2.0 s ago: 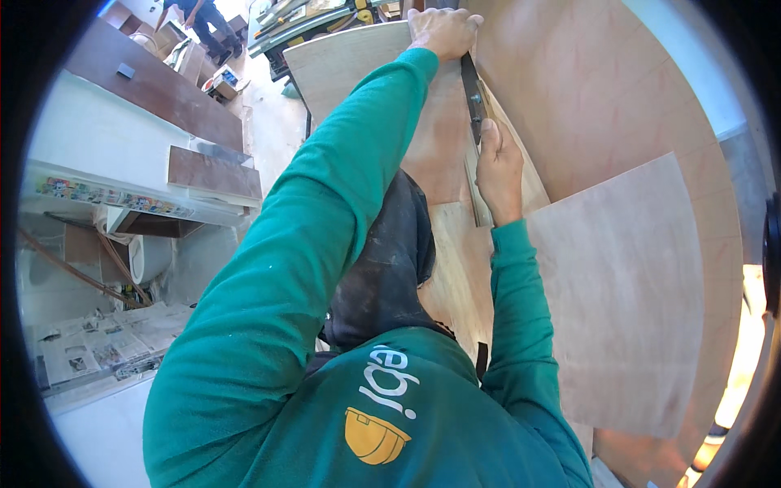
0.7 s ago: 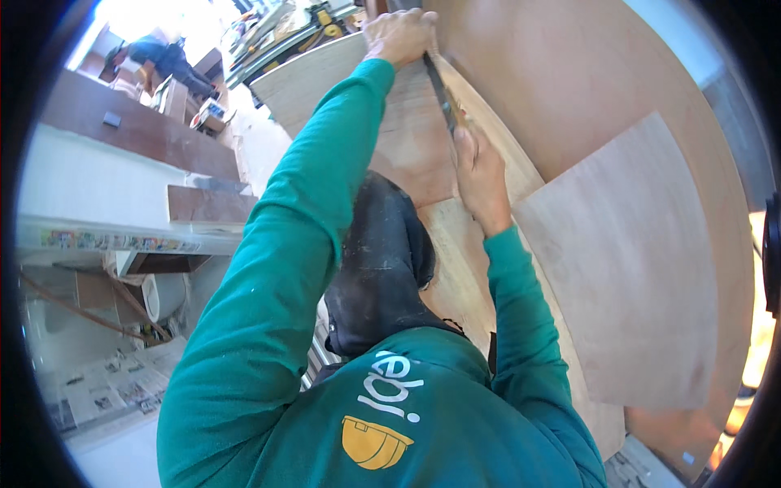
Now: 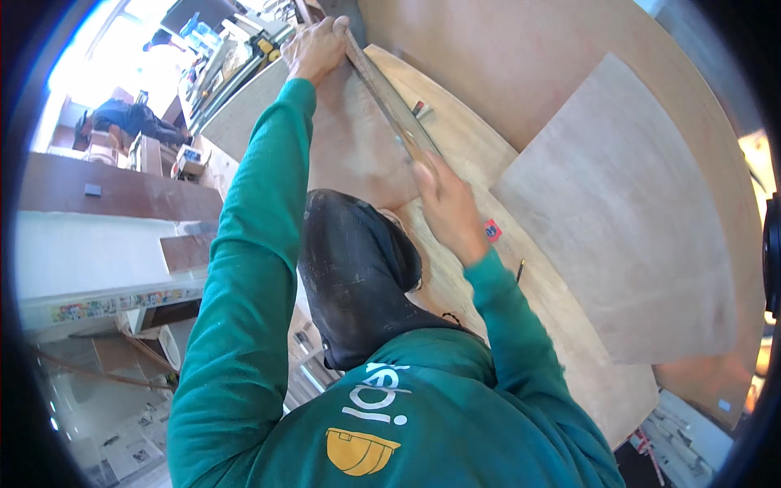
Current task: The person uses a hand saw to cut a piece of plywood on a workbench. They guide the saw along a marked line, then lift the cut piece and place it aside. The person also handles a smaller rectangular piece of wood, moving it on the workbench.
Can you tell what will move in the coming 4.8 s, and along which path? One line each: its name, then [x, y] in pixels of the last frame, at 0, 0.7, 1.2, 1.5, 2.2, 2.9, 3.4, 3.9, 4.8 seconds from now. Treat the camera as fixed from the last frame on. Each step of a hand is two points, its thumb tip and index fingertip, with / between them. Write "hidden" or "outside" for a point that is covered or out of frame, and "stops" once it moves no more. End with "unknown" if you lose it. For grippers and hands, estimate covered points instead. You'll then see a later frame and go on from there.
hand saw with long dark blade: [384, 100] [395, 138] [368, 88] [423, 168] [376, 96] [386, 97] [391, 106] [393, 110] [387, 99]
thick rectangular plywood panel: [332, 137] [335, 143] [343, 141] [355, 142] [291, 142] [302, 140] [296, 151] [293, 154] [306, 138]
left hand: [343, 22]/[340, 26] [331, 23]/[324, 33] [347, 20]/[345, 23] [346, 20]/[341, 33] [373, 43]/[350, 28] [386, 41]/[373, 38] [372, 41]/[361, 41] [372, 55]/[356, 42] [388, 47]/[372, 35]
right hand: [417, 169]/[424, 155] [446, 224]/[450, 197] [403, 135]/[411, 126] [485, 275]/[484, 253] [412, 143]/[413, 132] [445, 152]/[438, 166] outside/[183, 184] [384, 213]/[435, 102] [429, 152]/[437, 132]

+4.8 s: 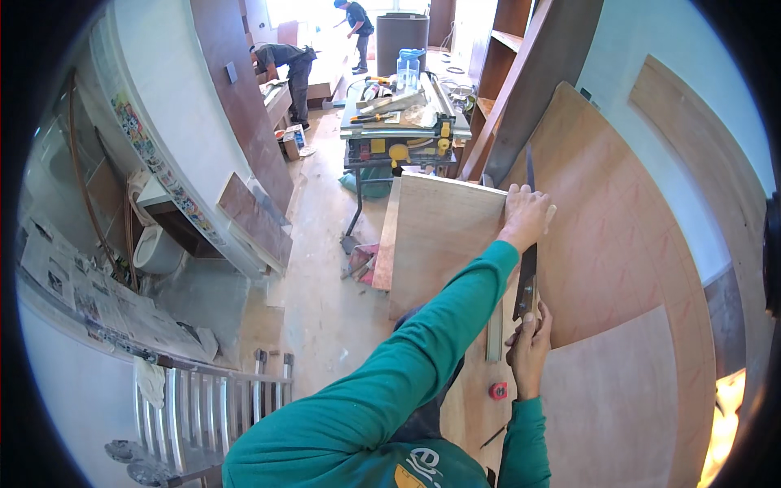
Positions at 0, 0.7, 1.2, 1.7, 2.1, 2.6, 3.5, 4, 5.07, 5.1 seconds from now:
hand saw with long dark blade: [528, 262] [529, 263] [529, 264] [528, 264] [528, 256] [516, 307] [525, 273] [529, 262] [519, 296] [521, 284]
thick rectangular plywood panel: [447, 234] [444, 235] [444, 236] [442, 237] [432, 208] [425, 208] [431, 196] stops
left hand: [546, 224]/[544, 208] [553, 220]/[546, 211] [549, 227]/[545, 210] [551, 223]/[542, 205] [557, 215]/[535, 203] [549, 206]/[530, 200] [552, 208]/[536, 201] [553, 206]/[538, 199] [547, 200]/[531, 190] [550, 202]/[534, 192]
right hand: [532, 315]/[537, 304] [527, 314]/[524, 316] [525, 314]/[525, 310] [524, 316]/[526, 308] [529, 304]/[533, 293] [504, 394]/[517, 377] [515, 338]/[525, 327] [523, 318]/[530, 307] [513, 372]/[518, 359] [512, 343]/[520, 331]

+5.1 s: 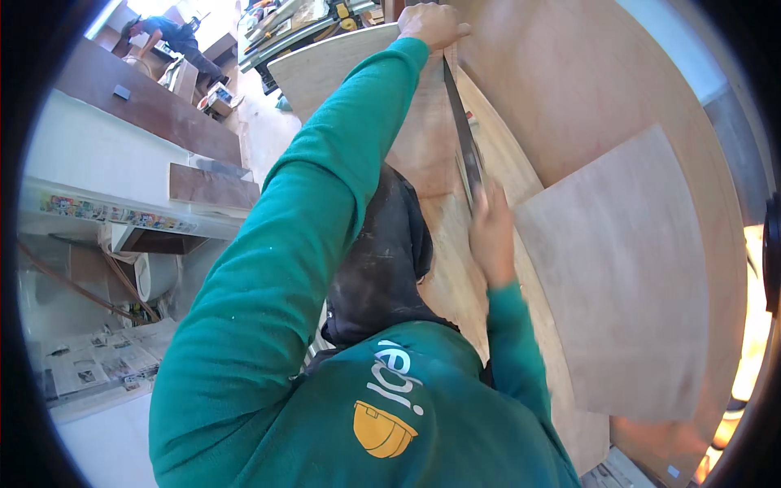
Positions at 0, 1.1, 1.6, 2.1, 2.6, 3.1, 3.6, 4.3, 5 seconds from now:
hand saw with long dark blade: [461, 122] [476, 179] [477, 188] [465, 143] [455, 96] [459, 109] [464, 134] [457, 100] [453, 92]
right hand: [476, 193]/[483, 176] [506, 296]/[511, 276] [504, 303]/[512, 282] [492, 240]/[501, 220] [474, 155]/[480, 143] [473, 177]/[480, 167] [486, 217]/[494, 203] [472, 162]/[481, 155] [468, 144]/[473, 141]

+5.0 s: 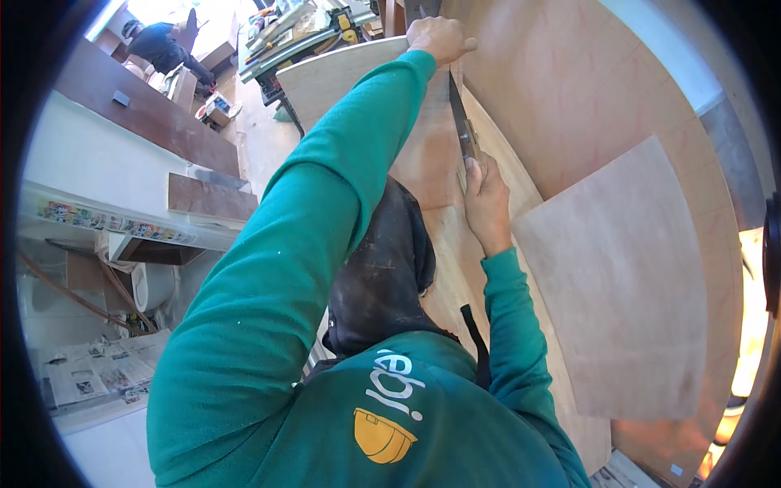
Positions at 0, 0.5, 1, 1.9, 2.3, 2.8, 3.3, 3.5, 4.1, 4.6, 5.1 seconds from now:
hand saw with long dark blade: [458, 110] [459, 128] [480, 189] [462, 134] [461, 137] [473, 189] [473, 187] [457, 137] [463, 143] [470, 183] [473, 185]
left hand: [472, 41]/[455, 37] [475, 43]/[452, 41] [468, 42]/[447, 40] [468, 39]/[444, 35] [470, 41]/[445, 37] [462, 39]/[436, 34] [463, 38]/[439, 34] [467, 39]/[442, 34] [468, 40]/[442, 35] [459, 37]/[433, 32] [458, 35]/[433, 31]
right hand: [473, 163]/[476, 158] [475, 187]/[479, 175] [502, 290]/[511, 275] [481, 195]/[486, 183] [478, 196]/[484, 185] [498, 294]/[505, 274] [498, 295]/[508, 276] [472, 210]/[484, 196] [481, 219]/[488, 208] [495, 279]/[498, 263] [500, 292]/[505, 277]

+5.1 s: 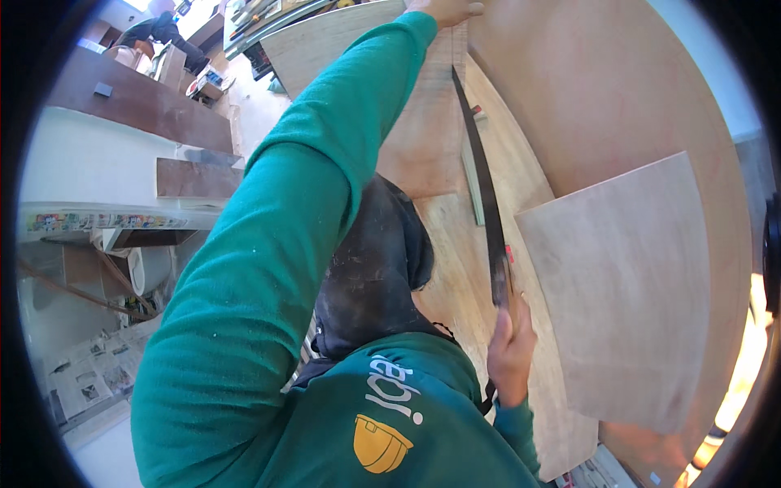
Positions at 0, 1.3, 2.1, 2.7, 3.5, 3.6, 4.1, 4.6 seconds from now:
hand saw with long dark blade: [486, 185] [485, 191] [474, 103] [476, 117] [469, 113] [466, 117] [475, 140] [485, 137]
thick rectangular plywood panel: [317, 46] [323, 55] [334, 50] [340, 57] [330, 108] [329, 111] [341, 122] [360, 126]
left hand: [482, 7]/outside [489, 13]/[460, 5] [502, 16]/[477, 9] [507, 23]/[481, 19] [435, 11]/outside [431, 14]/outside [476, 54]/[456, 29] [508, 84]/[484, 57]
right hand: [502, 311]/[509, 292] [500, 316]/[506, 292] [483, 160]/[489, 159] [484, 182]/[494, 174] [469, 174]/[483, 162] [469, 182]/[483, 168] [480, 210]/[485, 195] [480, 229]/[480, 226]

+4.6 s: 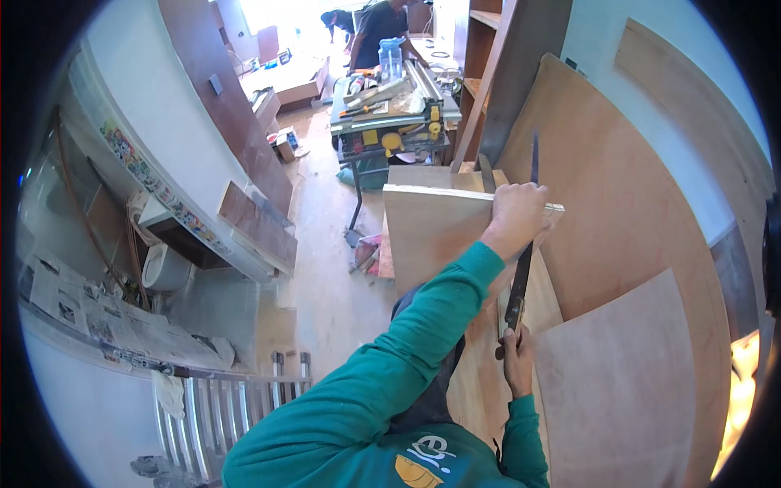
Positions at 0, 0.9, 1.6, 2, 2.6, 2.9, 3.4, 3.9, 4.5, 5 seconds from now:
hand saw with long dark blade: [524, 262] [531, 272] [569, 220] [563, 228] [558, 235] [555, 236] [555, 236] [554, 236] [554, 238] [529, 290]
thick rectangular plywood panel: [445, 234] [447, 246] [460, 272] [466, 271] [458, 275] [453, 275] [452, 276] [451, 274] [451, 275] [437, 253]
left hand: [548, 225]/[537, 204] [548, 245]/[542, 235] [558, 277]/[558, 274] [555, 277]/[555, 274] [548, 276]/[547, 275] [546, 275]/[542, 274] [547, 277]/[540, 273] [548, 278]/[541, 274] [550, 278]/[543, 274] [550, 264]/[535, 243]
right hand: [509, 329]/[507, 330] [502, 334]/[504, 340] [509, 416]/[509, 427] [478, 418]/[486, 421] [468, 422]/[482, 426] [463, 421]/[479, 423] [464, 423]/[481, 423] [463, 424]/[480, 423] [461, 425]/[478, 425] [451, 422]/[466, 426]

